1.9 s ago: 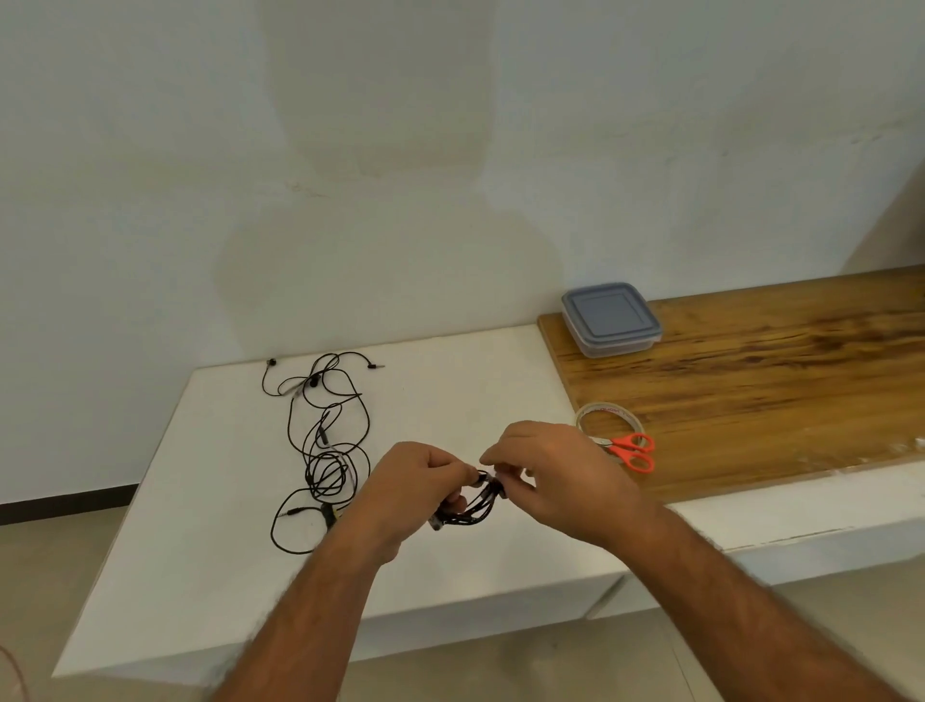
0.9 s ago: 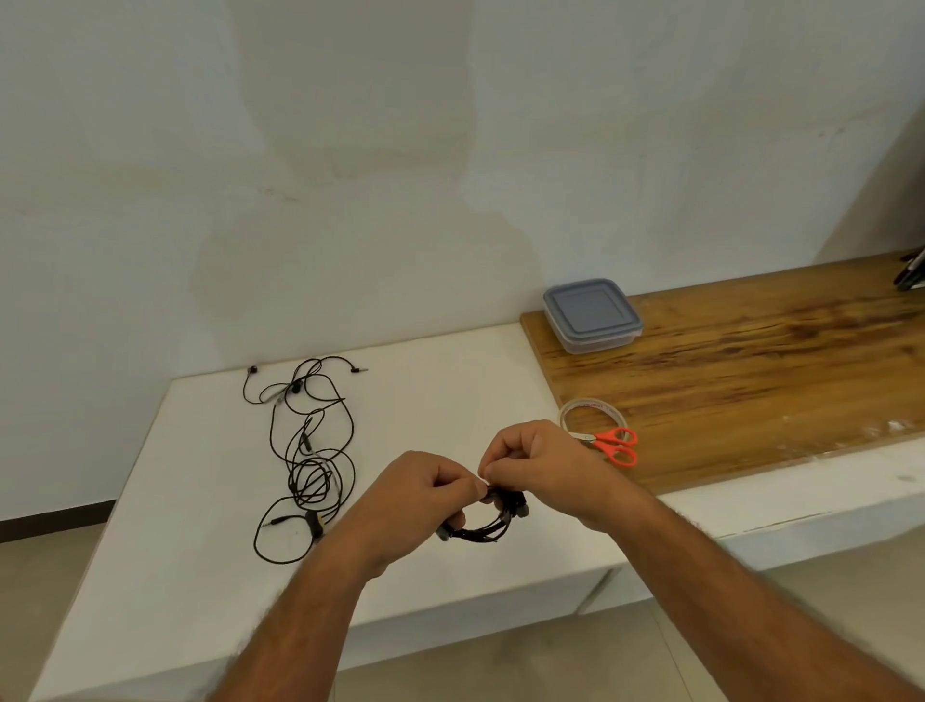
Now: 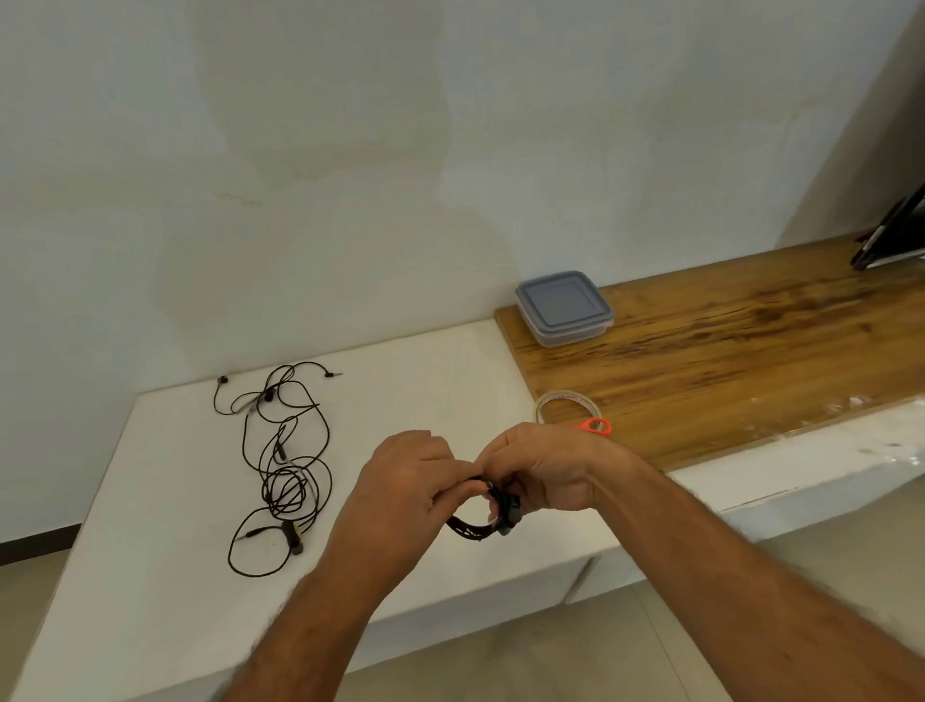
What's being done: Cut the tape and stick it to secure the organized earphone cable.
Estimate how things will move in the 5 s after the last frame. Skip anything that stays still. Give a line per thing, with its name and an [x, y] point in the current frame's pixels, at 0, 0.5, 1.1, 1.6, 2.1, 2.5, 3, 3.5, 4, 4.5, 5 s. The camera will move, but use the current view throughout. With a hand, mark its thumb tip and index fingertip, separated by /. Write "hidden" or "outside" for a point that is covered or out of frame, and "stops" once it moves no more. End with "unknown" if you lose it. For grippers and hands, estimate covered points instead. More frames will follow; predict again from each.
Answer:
coiled black earphones: [483, 511] [453, 504] [438, 514] [432, 515] [440, 506] [454, 522] [452, 505] [452, 522] [478, 500] [498, 498] [504, 503]
left hand: [485, 475]/[485, 477] [449, 462]/[451, 485] [434, 468]/[441, 485] [429, 467]/[438, 480] [440, 461]/[447, 474] [456, 481]/[461, 490] [448, 463]/[452, 484] [459, 475]/[455, 491] [454, 452]/[459, 456] [402, 457]/[401, 462] [252, 481]/[226, 476]
right hand: [485, 489]/[477, 500] [460, 449]/[451, 446] [435, 495]/[435, 470] [443, 496]/[435, 479] [444, 457]/[446, 467] [460, 487]/[465, 493] [460, 445]/[463, 438] [456, 494]/[460, 491] [486, 481]/[485, 485] [506, 468]/[523, 475] [359, 482]/[372, 481]

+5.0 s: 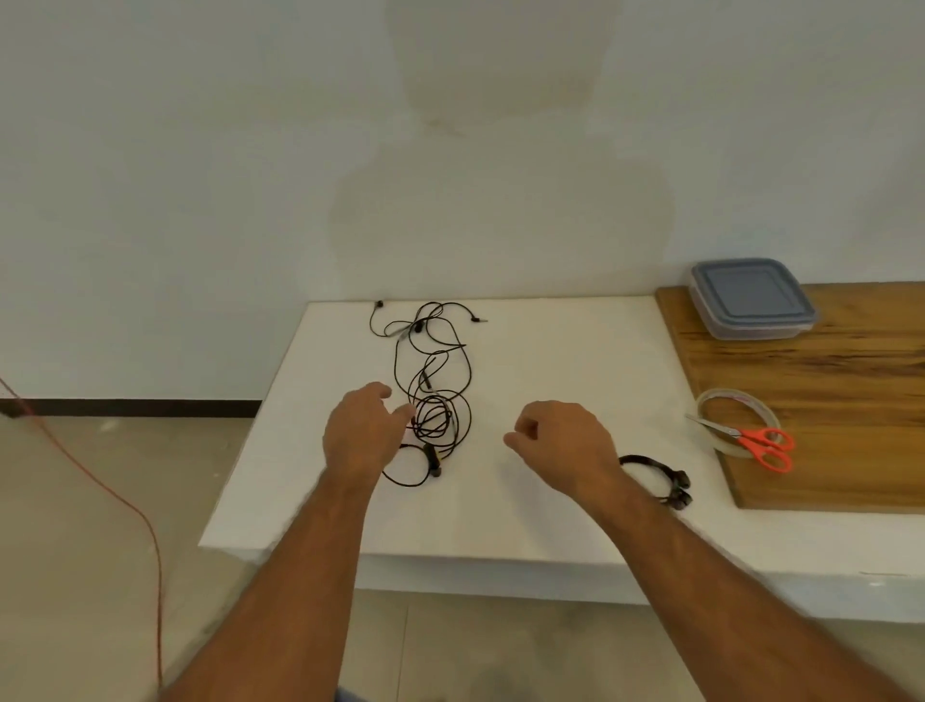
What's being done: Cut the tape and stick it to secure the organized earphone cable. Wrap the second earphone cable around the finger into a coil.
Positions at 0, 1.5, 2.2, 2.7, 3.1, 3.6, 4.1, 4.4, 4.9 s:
black earphones with inline remote: [432, 418] [544, 274] hidden hidden hidden hidden hidden hidden hidden
left hand: [410, 401]/[384, 390] [534, 214]/[584, 176] [342, 562]/[368, 503] unknown
right hand: [509, 428]/[518, 430] [511, 405]/[535, 297] unknown

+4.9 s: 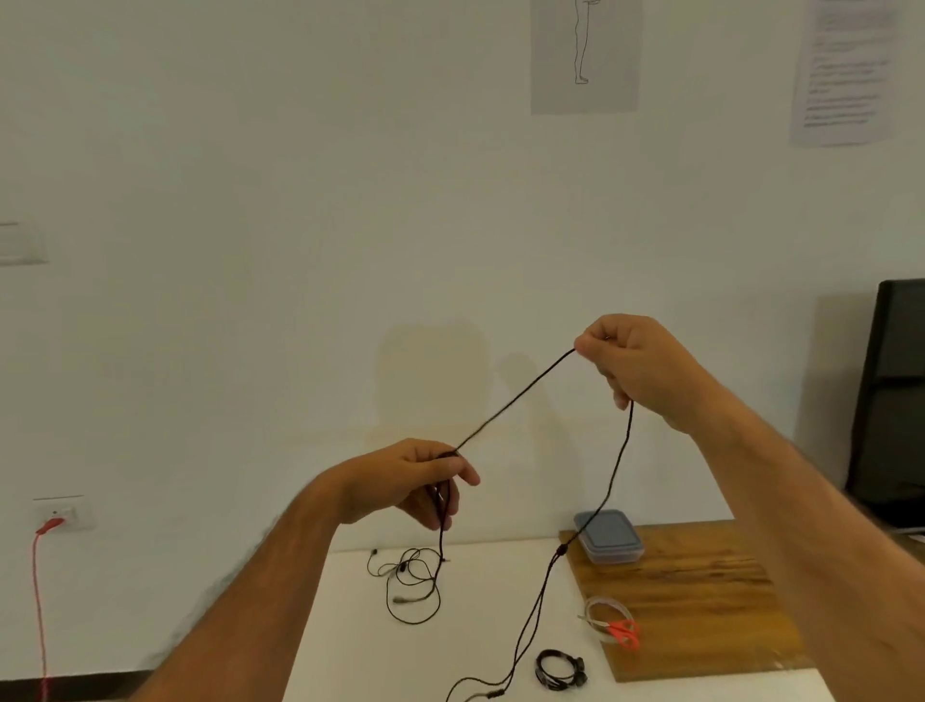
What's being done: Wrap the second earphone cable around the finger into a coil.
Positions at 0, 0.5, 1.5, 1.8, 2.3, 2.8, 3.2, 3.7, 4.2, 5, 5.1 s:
black earphones with inline remote: [513, 401] [497, 447] [516, 393] [518, 436] [528, 380] [517, 421] [515, 396] [529, 393] [525, 401] [517, 506] [491, 495]
left hand: [462, 465]/[471, 489] [435, 444]/[426, 467] [436, 544]/[442, 541] [483, 378]/[504, 394] [498, 388]/[499, 420] [505, 388]/[501, 422] [480, 407]/[470, 438] [506, 388]/[498, 421] [511, 394]/[514, 431] [507, 409]/[517, 432] [492, 406]/[512, 439]
right hand: [578, 340]/[585, 360] [558, 404]/[560, 381] [559, 340]/[553, 362] [498, 412]/[503, 431] [553, 364]/[555, 378] [533, 407]/[524, 375] [543, 371]/[549, 385] [510, 407]/[508, 398] [532, 396]/[529, 403] [496, 471]/[498, 492] [492, 512]/[483, 533]

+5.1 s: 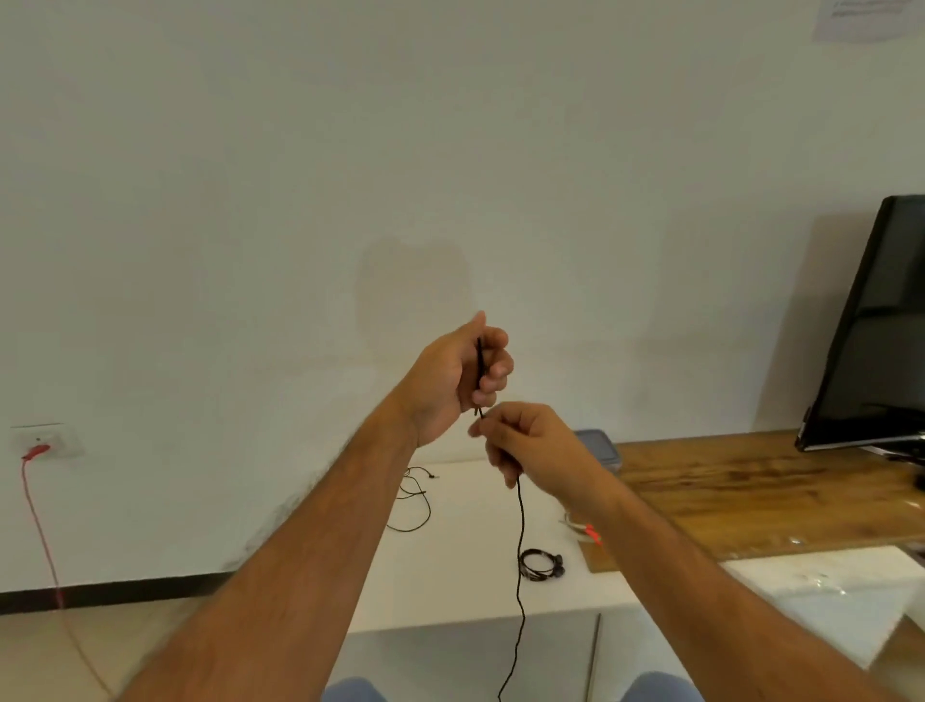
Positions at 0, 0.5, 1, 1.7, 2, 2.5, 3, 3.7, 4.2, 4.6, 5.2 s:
black earphones with inline remote: [483, 405] [488, 415] [505, 409] [485, 406] [480, 441] [486, 431] [498, 428] [506, 424] [492, 396] [489, 400] [513, 427]
left hand: [485, 316]/[505, 349] [473, 346]/[511, 408] [478, 348]/[512, 427] [461, 327]/[531, 372] [479, 359]/[505, 382] [487, 385]/[495, 411] [500, 407]/[528, 435] [517, 383]/[524, 421] [501, 359]/[508, 385] [487, 351]/[520, 359] [516, 392]/[531, 427]
right hand: [483, 423]/[474, 443] [505, 414]/[507, 435] [518, 352]/[516, 361] [482, 452]/[477, 472] [487, 454]/[489, 467] [509, 427]/[515, 447] [529, 394]/[523, 397] [520, 385]/[509, 395] [510, 401]/[495, 409] [496, 460]/[475, 466] [540, 395]/[537, 400]

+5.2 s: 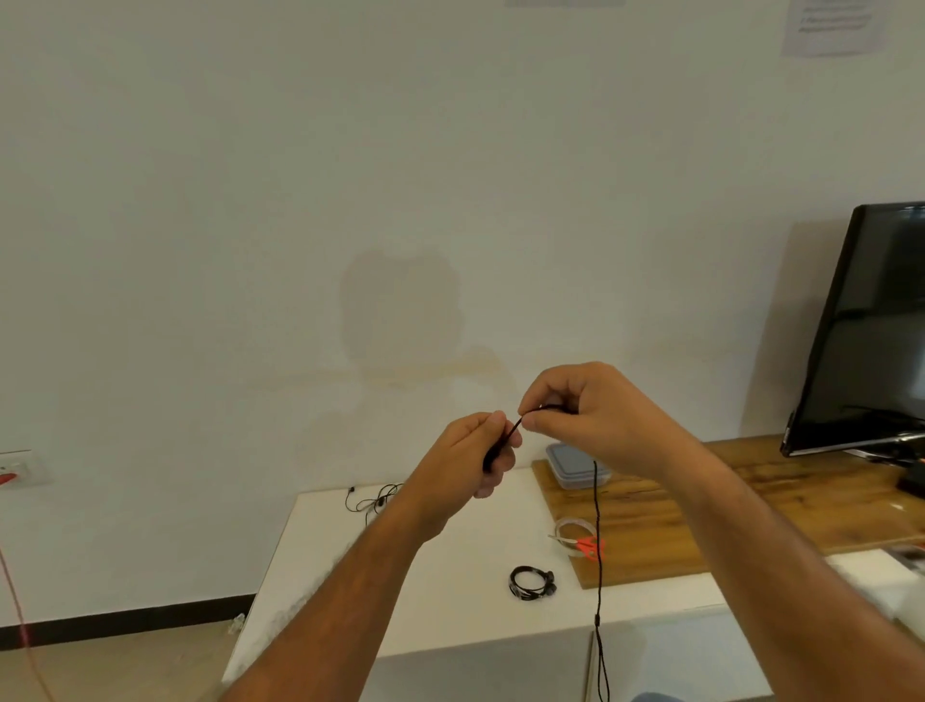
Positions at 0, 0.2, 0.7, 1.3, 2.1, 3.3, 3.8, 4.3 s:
black earphones with inline remote: [497, 449] [501, 450] [495, 444] [479, 437] [505, 434] [501, 488] [507, 471] [493, 413]
left hand: [500, 412]/[516, 448] [505, 411]/[526, 458] [500, 406]/[526, 435] [480, 390]/[509, 401] [501, 377]/[547, 413] [506, 400]/[552, 502] [531, 415]/[530, 469] [488, 357]/[533, 396]
right hand: [524, 414]/[521, 420] [525, 406]/[518, 406] [517, 417]/[504, 430] [494, 489]/[477, 489] [508, 421]/[516, 441] [522, 473]/[505, 469] [533, 428]/[527, 423] [502, 468]/[489, 469]

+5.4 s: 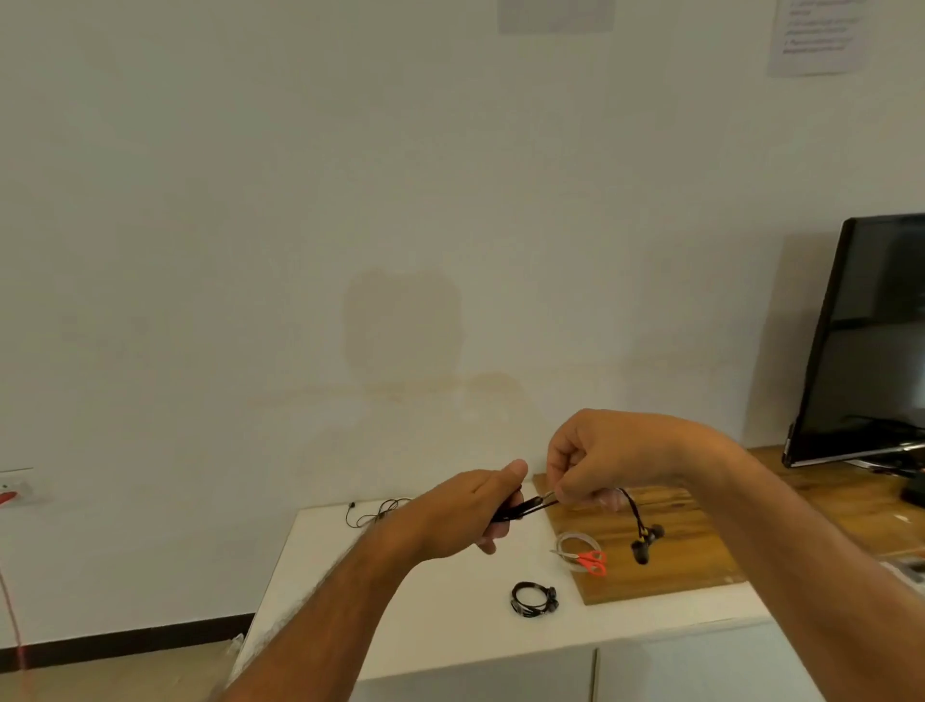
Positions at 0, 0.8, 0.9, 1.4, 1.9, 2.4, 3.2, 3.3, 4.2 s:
black earphones with inline remote: [516, 510] [511, 516] [508, 531] [490, 531] [484, 517] [483, 504] [467, 451] [472, 460] [463, 492]
left hand: [526, 458]/[516, 523] [532, 483]/[494, 520] [528, 500]/[490, 534] [516, 495]/[475, 526] [505, 473]/[480, 509] [496, 440]/[479, 492] [454, 397]/[503, 423] [464, 404]/[504, 427] [444, 451]/[473, 468]
right hand: [561, 497]/[556, 497] [543, 495]/[535, 489] [547, 497]/[540, 492] [538, 498]/[537, 493] [539, 541]/[507, 504] [512, 482]/[504, 482] [470, 515]/[458, 528] [468, 513]/[458, 528] [468, 504]/[457, 531]

